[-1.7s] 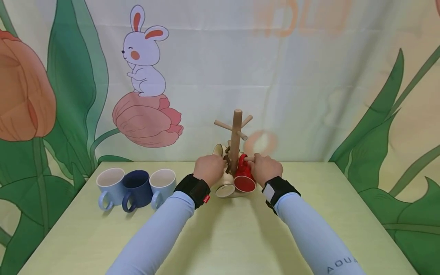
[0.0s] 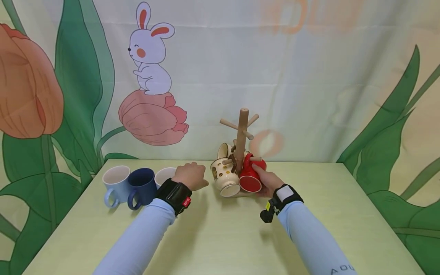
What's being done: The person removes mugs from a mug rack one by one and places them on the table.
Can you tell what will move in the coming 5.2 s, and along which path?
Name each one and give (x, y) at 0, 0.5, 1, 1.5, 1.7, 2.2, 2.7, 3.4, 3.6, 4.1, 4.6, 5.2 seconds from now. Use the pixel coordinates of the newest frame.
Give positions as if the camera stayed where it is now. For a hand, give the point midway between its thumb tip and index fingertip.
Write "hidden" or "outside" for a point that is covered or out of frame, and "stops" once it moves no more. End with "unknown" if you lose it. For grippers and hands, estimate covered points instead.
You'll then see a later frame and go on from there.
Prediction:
red mug: (252, 176) (253, 176) (254, 176) (265, 173) (268, 174) (275, 174) (276, 177) (260, 179) (255, 181) (253, 182) (252, 182) (248, 187)
left hand: (202, 176) (203, 176) (203, 177) (203, 177) (204, 178) (207, 177) (210, 175) (230, 178) (234, 183) (233, 186) (232, 184) (226, 188)
right hand: (246, 167) (247, 167) (249, 166) (258, 166) (260, 166) (266, 168) (267, 171) (250, 175) (246, 177) (243, 178) (243, 178) (252, 188)

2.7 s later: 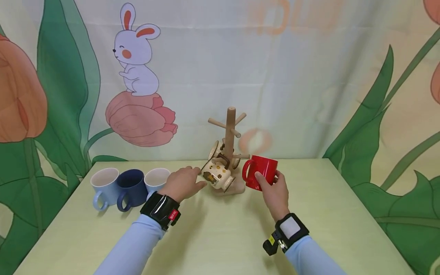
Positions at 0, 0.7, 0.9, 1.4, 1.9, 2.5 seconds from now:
red mug: (261, 173) (243, 175) (239, 177) (236, 178) (235, 178) (229, 183)
left hand: (200, 174) (220, 177) (223, 181) (223, 184) (222, 182) (215, 186)
right hand: (256, 168) (239, 173) (235, 175) (232, 176) (232, 176) (241, 186)

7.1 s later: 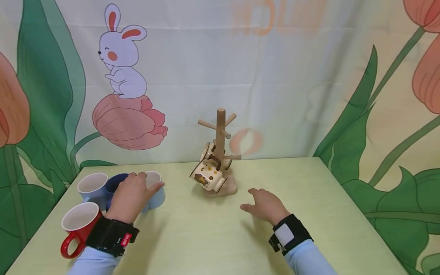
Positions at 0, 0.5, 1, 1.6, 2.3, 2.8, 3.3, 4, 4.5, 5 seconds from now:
left hand: (157, 178) (182, 168) (201, 165) (204, 161) (208, 168) (213, 167) (214, 167) (196, 153) (194, 151) (202, 147)
right hand: (238, 193) (236, 177) (231, 162) (230, 157) (230, 153) (229, 150) (231, 150) (214, 169) stops

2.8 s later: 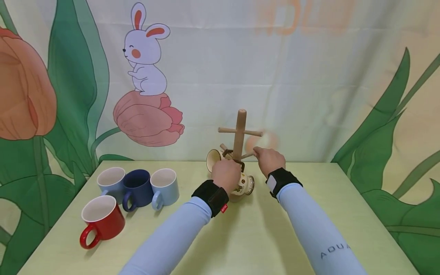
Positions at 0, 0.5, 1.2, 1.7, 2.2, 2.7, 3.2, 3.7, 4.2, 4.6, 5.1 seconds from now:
left hand: (228, 168) (229, 168) (212, 153) (210, 151) (218, 147) (215, 151) (212, 154) stops
right hand: (244, 151) (246, 152) (229, 171) (229, 170) (232, 170) (236, 170) (239, 167) (241, 164) (241, 162) stops

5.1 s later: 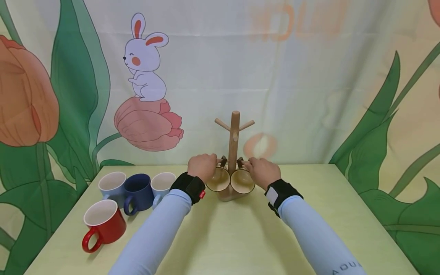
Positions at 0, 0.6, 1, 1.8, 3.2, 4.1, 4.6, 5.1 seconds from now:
cream patterned mug with brown rim: (243, 180) (243, 180) (243, 180) (241, 179) (244, 177) (256, 178) (250, 186) (242, 202)
left hand: (211, 160) (202, 173) (202, 200) (203, 204) (203, 204) (202, 204) (204, 200) (211, 192)
right hand: (240, 162) (253, 169) (242, 175) (237, 176) (240, 174) (247, 176) (242, 182) (234, 194)

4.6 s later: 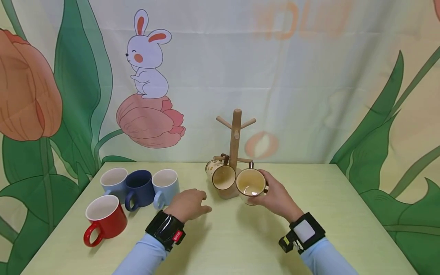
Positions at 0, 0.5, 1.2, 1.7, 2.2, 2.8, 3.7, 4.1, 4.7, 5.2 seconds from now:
cream patterned mug with brown rim: (251, 184) (243, 200) (237, 216) (238, 221) (237, 215) (232, 206) (208, 197) (184, 201) (145, 213) (138, 210)
left hand: (205, 197) (212, 190) (222, 193) (220, 202) (217, 203) (214, 199) (196, 198) (175, 202) (141, 215) (135, 215)
right hand: (242, 180) (235, 192) (229, 205) (230, 208) (233, 202) (234, 193) (248, 197) stops

